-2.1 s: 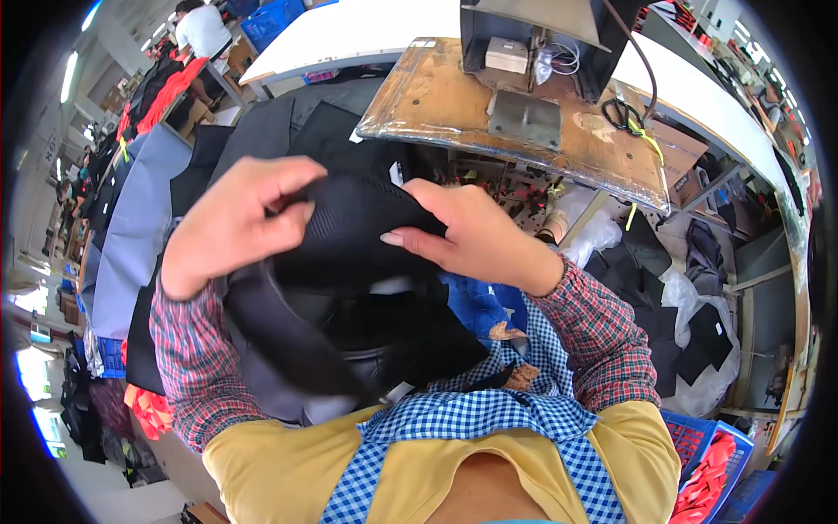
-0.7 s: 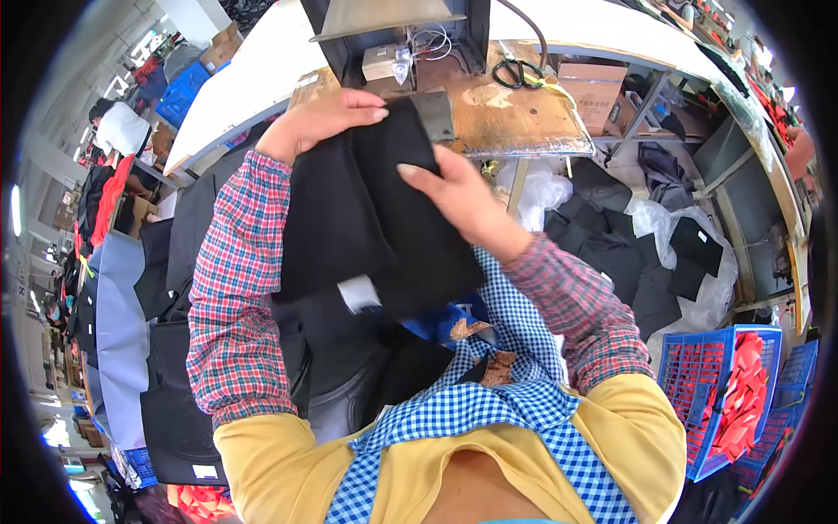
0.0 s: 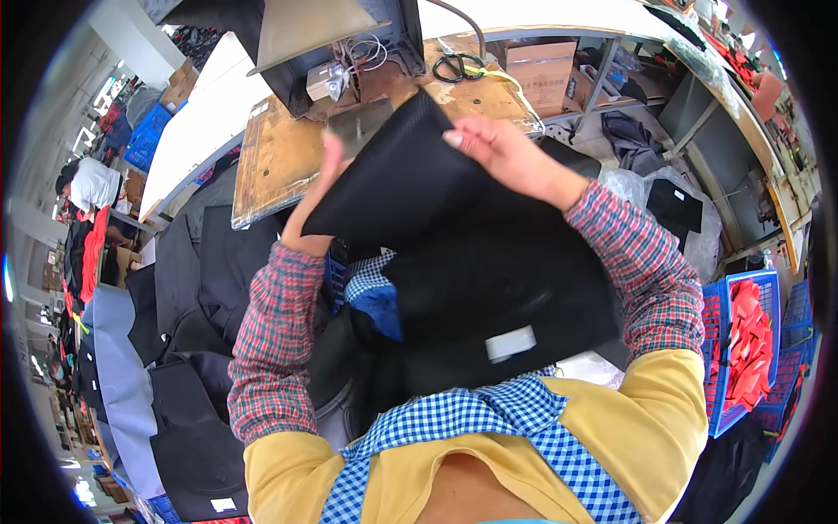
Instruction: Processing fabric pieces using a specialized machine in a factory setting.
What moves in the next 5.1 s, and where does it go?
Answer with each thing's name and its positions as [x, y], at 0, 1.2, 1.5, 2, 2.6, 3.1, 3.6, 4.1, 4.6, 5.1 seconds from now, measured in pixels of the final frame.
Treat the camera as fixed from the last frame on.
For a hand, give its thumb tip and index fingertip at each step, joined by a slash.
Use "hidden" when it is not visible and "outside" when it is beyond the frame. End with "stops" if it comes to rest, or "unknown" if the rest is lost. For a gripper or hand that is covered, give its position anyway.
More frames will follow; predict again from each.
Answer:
black fabric panel with white label: [465, 255] [484, 117] [488, 118] [479, 137] [589, 251] stops
black fabric panel with white label: [236, 255] [236, 255] [236, 255] [236, 255] [236, 255] [252, 305] [212, 293] [244, 245] [302, 212] [299, 224]
left hand: [360, 173]/[385, 157] [393, 151]/[396, 137] [393, 153]/[397, 139] [404, 184]/[407, 170] [238, 286]/[229, 284] [213, 277]/[212, 270] [217, 194]/[230, 183] [252, 132]/[261, 129] [297, 102]/[299, 102] [302, 114]/[302, 113]
right hand: [444, 145]/[444, 149] [387, 81]/[382, 75] [387, 81]/[382, 77] [410, 99]/[398, 91] [570, 121]/[561, 104] [355, 248]/[323, 218] [310, 223]/[296, 185] [289, 206]/[305, 209] [337, 146]/[331, 150] [340, 168]/[337, 174]

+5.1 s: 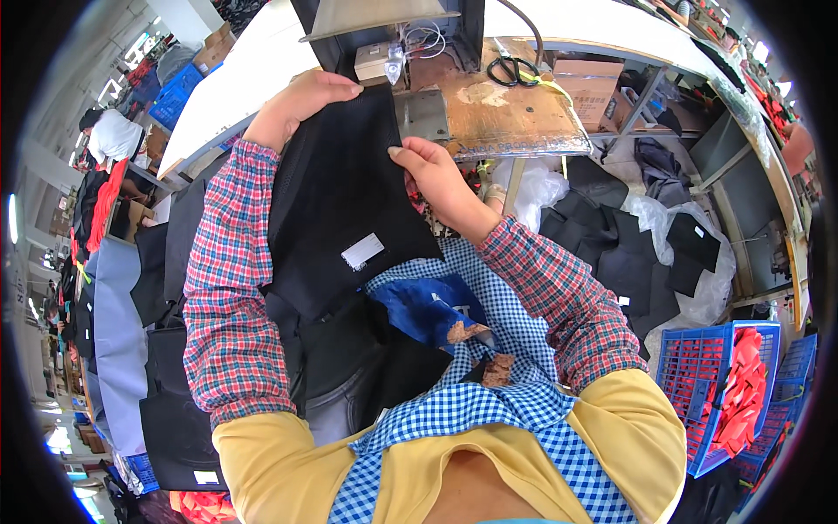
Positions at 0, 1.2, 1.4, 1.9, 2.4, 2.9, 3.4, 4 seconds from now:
black fabric panel with white label: [343, 203] [518, 186] [504, 196] [497, 192] [490, 180] stops
left hand: [360, 90]/[359, 90] [429, 111]/[443, 113] [451, 119]/[462, 121] [442, 117]/[453, 123] [427, 99]/[438, 108] stops
right hand: [394, 153]/[390, 159] [582, 127]/[582, 118] [555, 98]/[558, 68] [437, 85]/[434, 86] [417, 74]/[414, 83] [417, 75]/[414, 83] [418, 76]/[414, 86] [416, 76]/[411, 77]

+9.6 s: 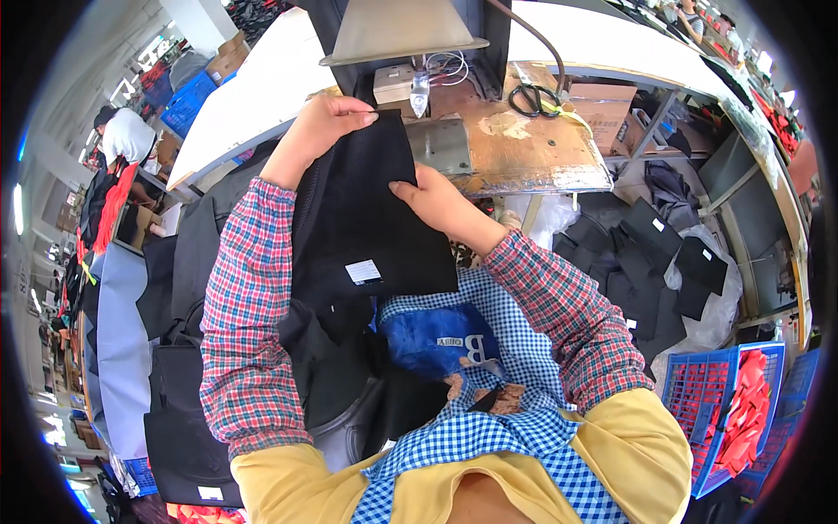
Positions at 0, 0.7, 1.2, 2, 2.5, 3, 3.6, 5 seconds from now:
black fabric panel with white label: [367, 223] [393, 235] [489, 241] [554, 183] [555, 184] [558, 200] [620, 227] [620, 227]
black seamed fabric panel: [160, 294] [160, 294] [160, 294] [160, 294] [160, 294] [160, 294] [160, 294] [336, 271]
left hand: [369, 119]/[368, 119] [429, 152]/[426, 151] [380, 176]/[393, 158] [460, 134]/[464, 133] [453, 139]/[459, 137] [472, 179]/[478, 175] [246, 264]/[248, 267] [356, 181]/[355, 174]
right hand: [392, 187]/[383, 174] [422, 185]/[410, 177] [577, 187]/[567, 178] [594, 118]/[601, 107] [588, 117]/[600, 106] [616, 143]/[621, 126] [718, 208]/[723, 206] [383, 228]/[376, 205]

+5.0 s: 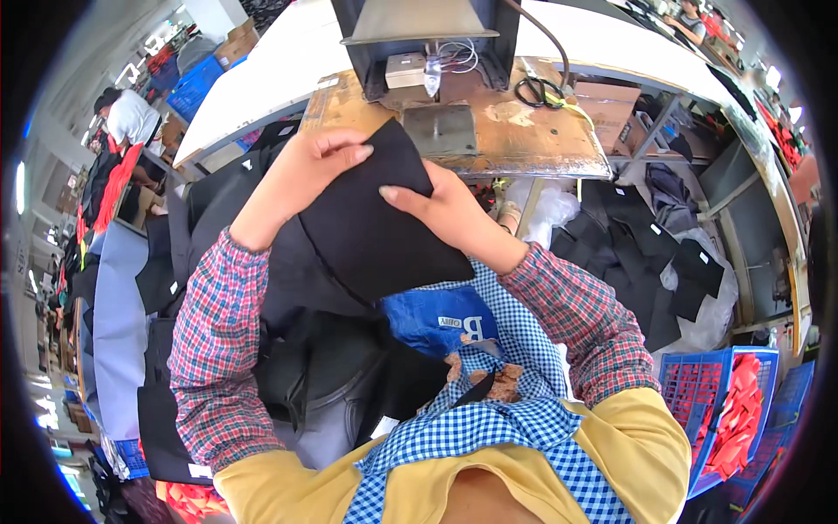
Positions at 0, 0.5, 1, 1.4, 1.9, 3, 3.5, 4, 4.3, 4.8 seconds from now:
black seamed fabric panel: [340, 242] [353, 205] [356, 216] [416, 218] [452, 296] [514, 207] [502, 193] [531, 225] [618, 269] [664, 219]
left hand: [365, 155]/[364, 150] [390, 105]/[388, 99] [392, 122]/[387, 120] [375, 172]/[359, 170] [527, 259]/[529, 225] [469, 167]/[454, 156] [444, 155]/[439, 144] [485, 307]/[500, 249] [488, 499]/[494, 483] [490, 407]/[500, 395]
right hand: [389, 200]/[383, 179] [389, 139]/[391, 128] [396, 158]/[394, 145] [552, 155]/[536, 134] [553, 253]/[557, 217] [477, 102]/[473, 96] [450, 93]/[449, 85] [501, 120]/[492, 112] [656, 170]/[649, 162] [711, 198]/[717, 212]

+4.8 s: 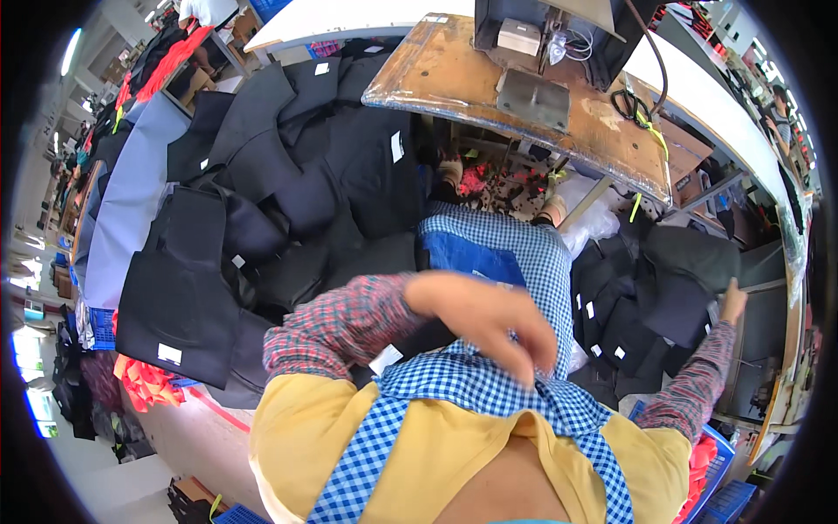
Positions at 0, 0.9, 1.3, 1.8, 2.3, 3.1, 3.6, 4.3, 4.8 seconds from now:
black fabric panel with white label: [371, 168] [363, 163] [387, 217] [457, 155] [460, 152] [566, 238] [594, 228] [626, 172] [625, 174]
left hand: [522, 362]/[530, 354] [301, 128]/[296, 123] [373, 165]/[376, 147] [494, 71]/[489, 67] [515, 58]/[510, 55] [484, 117]/[469, 109] [572, 143]/[562, 140] [563, 111]/[558, 106] [560, 112]/[554, 109]
right hand: [734, 275]/[734, 290] [545, 210]/[543, 189] [431, 160]/[429, 90] [492, 123]/[478, 116] [512, 98]/[499, 96] [625, 204]/[622, 184] [602, 139]/[594, 146] [586, 85]/[586, 83] [583, 88]/[584, 85]

